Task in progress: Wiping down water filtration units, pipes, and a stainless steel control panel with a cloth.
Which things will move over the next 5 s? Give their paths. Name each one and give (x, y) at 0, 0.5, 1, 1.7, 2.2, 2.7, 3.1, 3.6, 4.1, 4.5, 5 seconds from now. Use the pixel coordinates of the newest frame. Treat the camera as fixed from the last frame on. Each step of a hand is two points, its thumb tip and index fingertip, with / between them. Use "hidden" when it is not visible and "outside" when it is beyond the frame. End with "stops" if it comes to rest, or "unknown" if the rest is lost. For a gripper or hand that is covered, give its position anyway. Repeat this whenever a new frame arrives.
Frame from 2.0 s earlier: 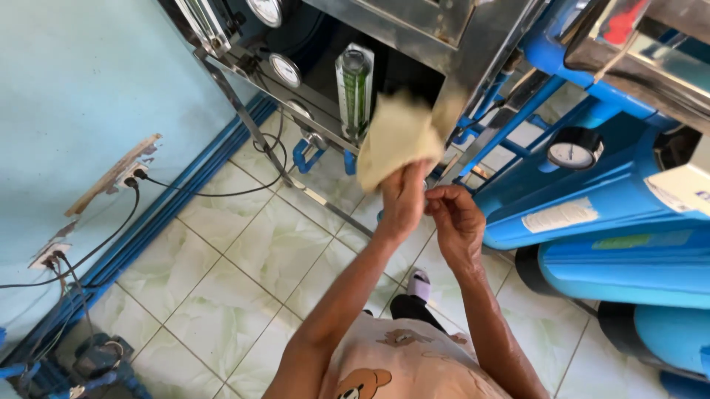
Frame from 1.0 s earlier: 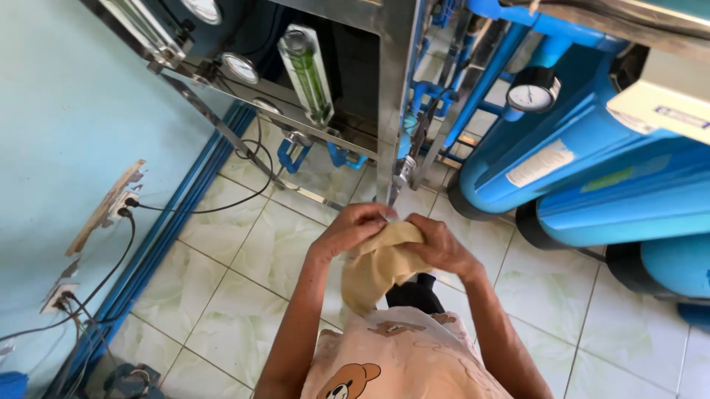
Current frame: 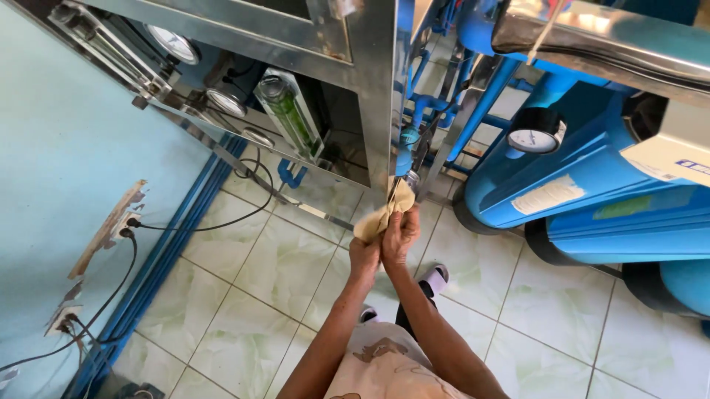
pale yellow cloth: (384, 211) (384, 184) (386, 207) (385, 204) (387, 195) (385, 188) (387, 187) (383, 188) (395, 212) (320, 223) (423, 241)
left hand: (382, 231)/(382, 222) (383, 214)/(380, 211) (381, 239)/(381, 230) (388, 234)/(390, 228) (388, 227)/(391, 217) (391, 223)/(393, 212) (390, 220)/(392, 207) (389, 221)/(392, 214) (345, 206)/(345, 213) (394, 225)/(388, 224) (416, 272)/(422, 246)
right hand: (396, 211)/(398, 205) (400, 172)/(401, 170) (395, 208)/(399, 198) (392, 206)/(391, 200) (395, 200)/(392, 189) (392, 195)/(389, 184) (391, 192)/(389, 183) (390, 191)/(388, 181) (442, 201)/(434, 194) (392, 243)/(389, 212) (432, 189)/(427, 183)

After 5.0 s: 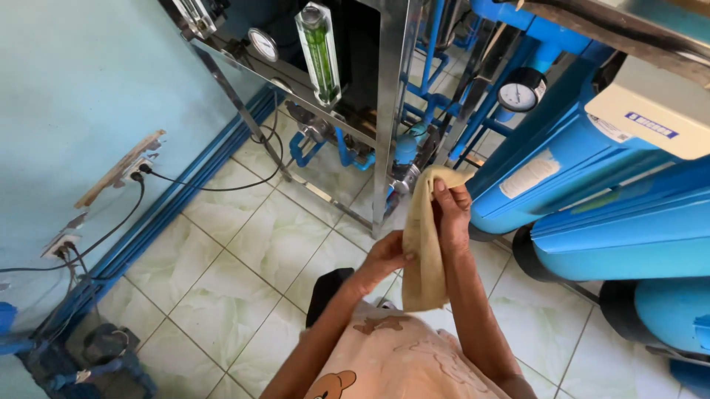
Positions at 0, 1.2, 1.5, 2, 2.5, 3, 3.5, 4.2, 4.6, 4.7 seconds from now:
pale yellow cloth: (424, 235) (386, 220) (386, 220) (385, 208) (440, 98) (396, 204) (429, 174) (394, 223) (414, 245) (405, 237)
left hand: (415, 265)/(422, 241) (382, 230)/(389, 227) (383, 229)/(391, 224) (384, 229)/(390, 222) (393, 198)/(394, 168) (387, 246)/(392, 235) (375, 203)/(373, 190) (367, 221)/(380, 227) (389, 266)/(402, 249) (390, 227)/(398, 212)
right hand: (437, 184)/(433, 179) (391, 171)/(392, 173) (395, 174)/(397, 177) (397, 175)/(398, 176) (398, 135)/(421, 88) (391, 204)/(398, 184) (437, 165)/(449, 157) (418, 203)/(416, 193) (473, 209)/(473, 198) (465, 215)/(459, 211)

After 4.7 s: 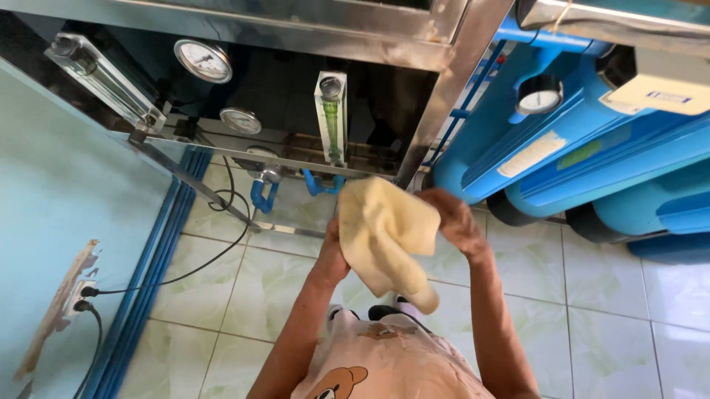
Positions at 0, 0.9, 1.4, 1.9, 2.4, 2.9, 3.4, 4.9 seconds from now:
pale yellow cloth: (385, 235) (430, 121) (396, 182) (373, 199) (386, 169) (387, 189) (458, 134) outside
left hand: (367, 230)/(371, 214) (437, 121)/(419, 98) (401, 194)/(398, 179) (389, 203)/(375, 184) (402, 186)/(397, 161) (390, 190)/(380, 173) (432, 201)/(411, 145) (538, 169)/(532, 113)
right hand: (435, 197)/(429, 195) (449, 176)/(460, 151) (412, 219)/(414, 206) (405, 229)/(398, 220) (411, 221)/(406, 211) (404, 230)/(408, 221) (461, 146)/(481, 110) outside

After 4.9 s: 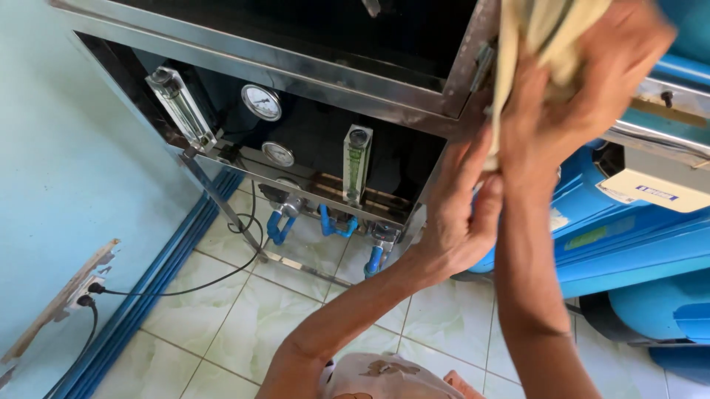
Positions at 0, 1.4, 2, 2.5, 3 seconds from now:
pale yellow cloth: (544, 44) (461, 90) (463, 95) (430, 200) (351, 139)
left hand: (493, 179)/(485, 132) (449, 192)/(443, 158) (431, 199)/(424, 164) (373, 223)/(381, 222) (328, 167)/(320, 119)
right hand: (536, 42)/(583, 14) (466, 111)/(470, 89) (475, 112)/(481, 72) (473, 172)/(466, 164) (357, 223)/(333, 207)

